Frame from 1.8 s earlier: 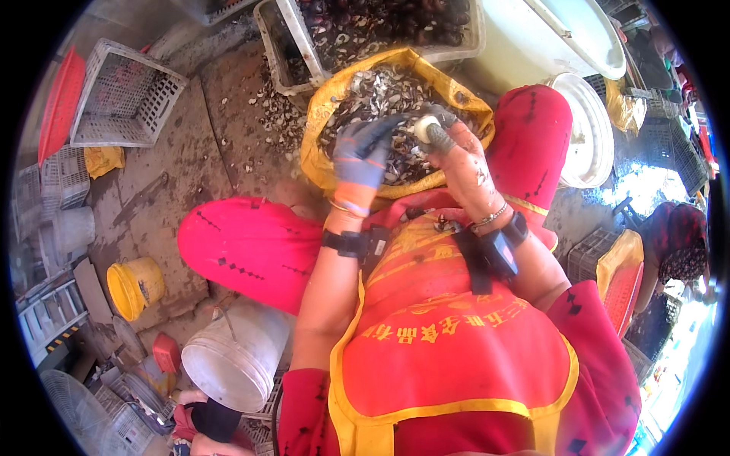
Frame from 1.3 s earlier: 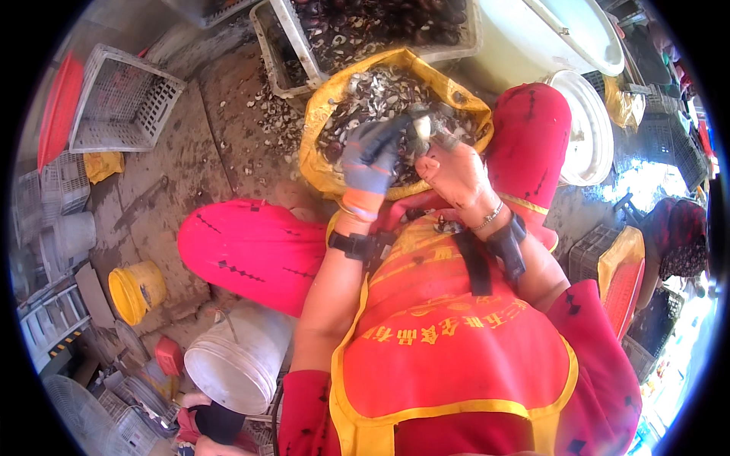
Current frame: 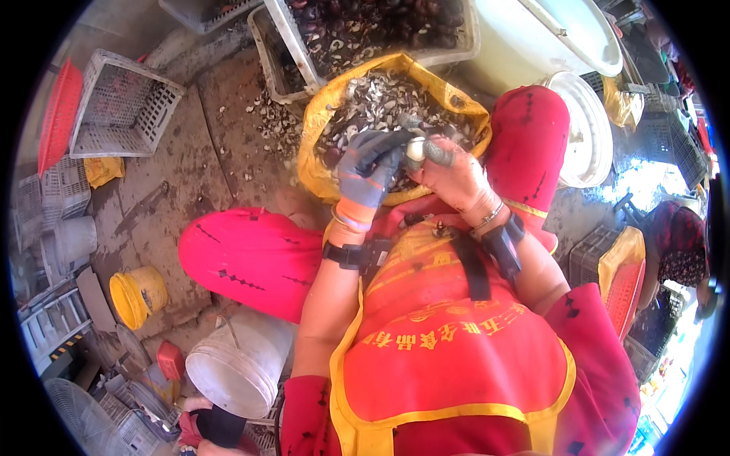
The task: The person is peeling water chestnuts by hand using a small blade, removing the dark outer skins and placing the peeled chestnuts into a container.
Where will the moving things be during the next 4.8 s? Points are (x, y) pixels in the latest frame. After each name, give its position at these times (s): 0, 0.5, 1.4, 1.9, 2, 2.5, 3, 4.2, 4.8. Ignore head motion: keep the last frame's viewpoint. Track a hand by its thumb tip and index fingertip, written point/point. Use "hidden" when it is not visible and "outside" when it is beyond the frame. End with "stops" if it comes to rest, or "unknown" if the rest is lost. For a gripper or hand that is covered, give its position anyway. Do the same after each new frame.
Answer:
small peeling knife: (401, 136) (368, 120) (371, 109) (371, 103) (372, 104) (399, 124) (395, 126) (364, 115) (371, 115)
water chestnut: (416, 148) (456, 88) hidden hidden hidden hidden hidden (458, 169) hidden
water chestnut: hidden hidden hidden (392, 135) (391, 137) (425, 121) (426, 127) (424, 159) (442, 159)
left hand: (390, 146)/(392, 130) (364, 136)/(361, 122) (366, 123)/(365, 110) (379, 133)/(380, 120) (379, 133)/(382, 123) (380, 135)/(381, 119) (384, 142)/(391, 124) (375, 139)/(380, 116) (373, 136)/(373, 119)
right hand: (437, 142)/(419, 130) (472, 70)/(454, 65) (417, 46)/(416, 41) (395, 155)/(400, 128) (390, 158)/(398, 129) (411, 143)/(418, 121) (418, 153)/(415, 128) (419, 179)/(407, 141) (440, 180)/(426, 145)

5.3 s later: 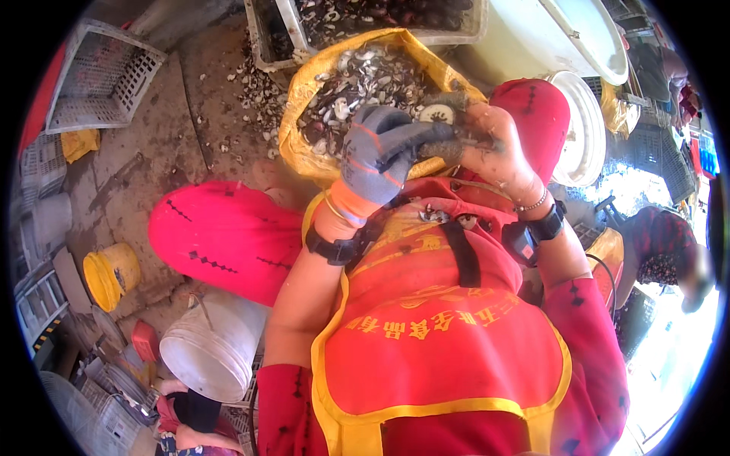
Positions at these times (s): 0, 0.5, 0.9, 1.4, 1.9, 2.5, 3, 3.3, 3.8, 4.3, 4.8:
small peeling knife: (449, 133) (391, 90) (403, 99) (401, 104) (397, 101) (426, 136) (394, 85) (400, 92) (419, 110) (392, 87) (401, 105)
water chestnut: hidden hidden (472, 117) (464, 116) (467, 121) (457, 132) (447, 142) (441, 148) (454, 133) (469, 117) (462, 115)
water chestnut: (437, 117) (434, 125) (451, 87) (445, 92) (446, 96) (451, 174) (399, 124) (403, 120) (436, 107) (448, 93) (448, 92)
left hand: (393, 131)/(417, 118) (368, 113)/(381, 96) (377, 119)/(394, 99) (376, 120)/(384, 101) (367, 125)/(388, 102) (395, 144)/(412, 133) (391, 123)/(386, 94) (393, 123)/(387, 89) (384, 116)/(388, 98) (374, 109)/(380, 91) (385, 122)/(391, 108)
right hand: (441, 144)/(438, 122) (431, 157)/(425, 110) (443, 109)/(453, 73) (439, 107)/(452, 76) (440, 114)/(445, 84) (463, 188)/(450, 179) (411, 135)/(402, 88) (434, 122)/(412, 123) (428, 128)/(421, 108) (431, 114)/(432, 81) (439, 107)/(448, 75)

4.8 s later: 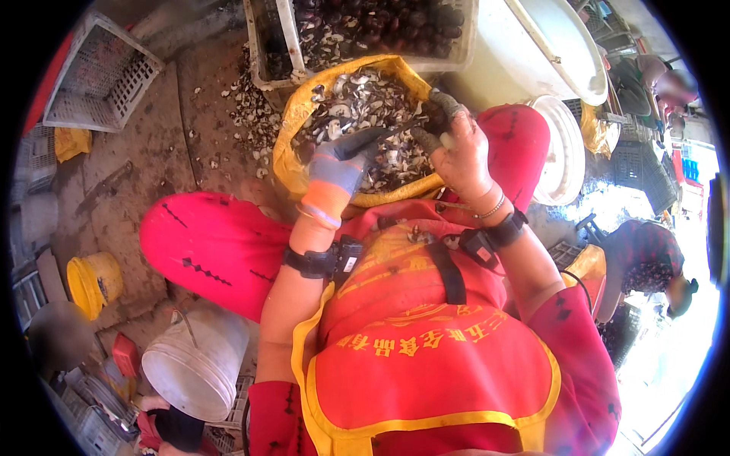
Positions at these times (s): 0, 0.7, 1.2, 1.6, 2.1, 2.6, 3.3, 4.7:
small peeling knife: (390, 131) (393, 144) (423, 150) (374, 123) (422, 145) (347, 111) (359, 127) (374, 118)
water chestnut: (447, 140) hidden hidden hidden hidden hidden (410, 161) (390, 162)
water chestnut: (435, 119) (435, 137) (425, 145) (422, 144) (417, 148) (423, 145) (397, 132) (385, 130)
left hand: (375, 146)/(381, 134) (373, 156)/(378, 140) (376, 148)/(391, 135) (364, 151)/(385, 131) (381, 152)/(407, 138) (345, 133)/(350, 115) (357, 138)/(367, 122) (361, 141)/(369, 124)
right hand: (426, 133)/(435, 103) (425, 153)/(428, 149) (418, 161)/(414, 134) (416, 160)/(417, 133) (412, 163)/(411, 132) (425, 162)/(415, 127) (411, 135)/(402, 127) (390, 139)/(381, 128)

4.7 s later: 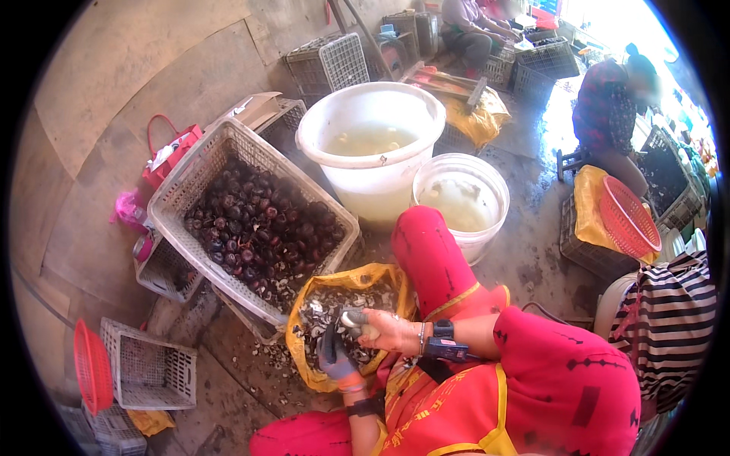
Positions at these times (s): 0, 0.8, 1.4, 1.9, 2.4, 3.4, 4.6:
water chestnut: (370, 332) (372, 332) (373, 332) (383, 326) stops
right hand: (357, 320)/(347, 319) (358, 320)/(351, 315) (358, 313)/(351, 311) (370, 313)/(358, 307) (370, 309)/(357, 310) (371, 306)/(360, 308) (375, 311)/(359, 307)

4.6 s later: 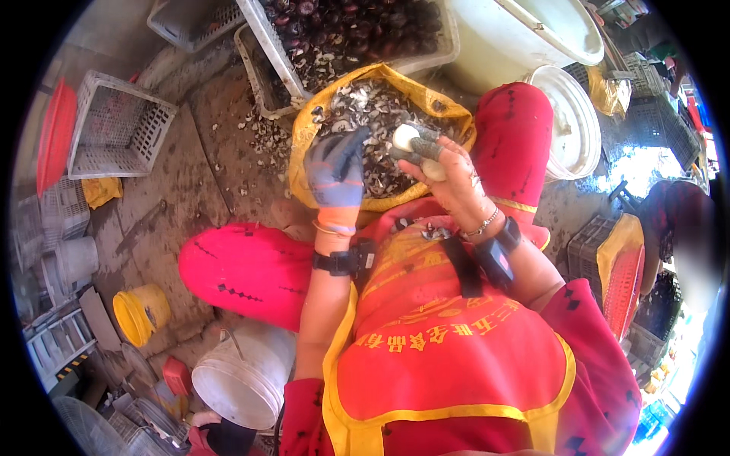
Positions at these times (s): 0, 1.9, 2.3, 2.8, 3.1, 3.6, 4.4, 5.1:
small peeling knife: (367, 130) hidden (368, 127) (378, 140) (409, 147) (367, 130) (364, 129) (361, 129)
water chestnut: hidden (386, 146) (386, 149) (405, 146) (418, 144) (409, 148) (405, 140) (401, 135)
left hand: (350, 149)/(354, 130) (378, 156)/(381, 141) (364, 147)/(368, 138) (365, 152)/(366, 136) (375, 157)/(389, 141) (358, 148)/(367, 131) (390, 158)/(382, 133) (359, 143)/(358, 125)
right hand: (437, 148)/(419, 131) (380, 168)/(391, 144) (381, 172)/(393, 149) (414, 154)/(421, 143) (414, 160)/(411, 134) (406, 167)/(396, 145) (404, 173)/(404, 154) (392, 155)/(399, 135)

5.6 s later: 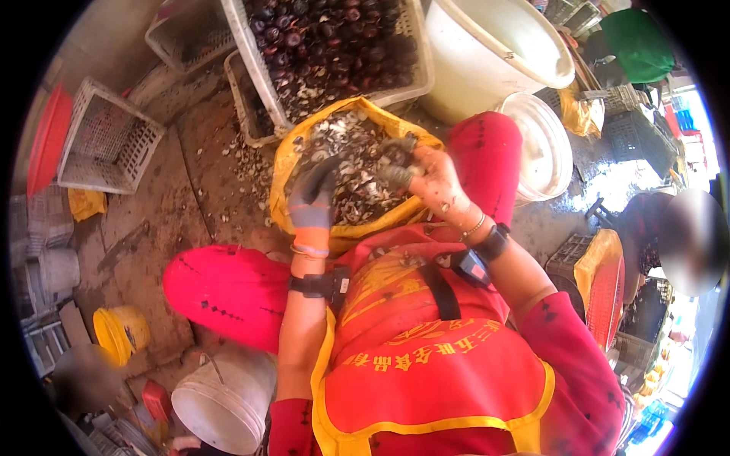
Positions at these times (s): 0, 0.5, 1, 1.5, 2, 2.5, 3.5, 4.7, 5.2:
small peeling knife: (341, 157) (356, 163) (368, 178) (381, 169) (352, 161) (383, 161) (367, 157) (382, 155) (371, 156)
water chestnut: hidden (411, 158) (411, 163) (410, 167) (410, 172) (406, 182) hidden (389, 180) (390, 183)
water chestnut: (397, 157) (397, 143) (397, 166) (395, 166) (384, 164) (391, 163) (378, 162) stops
left hand: (336, 175)/(338, 160) (342, 180)/(345, 166) (351, 189)/(357, 174) (357, 180)/(366, 165) (351, 179)/(358, 161) (348, 180)/(361, 161) (349, 176)/(355, 156) (347, 175)/(351, 160) (344, 173)/(349, 158)
right hand: (385, 173)/(382, 147) (404, 161)/(399, 139) (394, 181)/(390, 175) (383, 180)/(382, 164) (389, 178)/(384, 158) (401, 158)/(388, 153) (381, 157)/(376, 151) (392, 157)/(384, 152) (392, 166)/(380, 149)

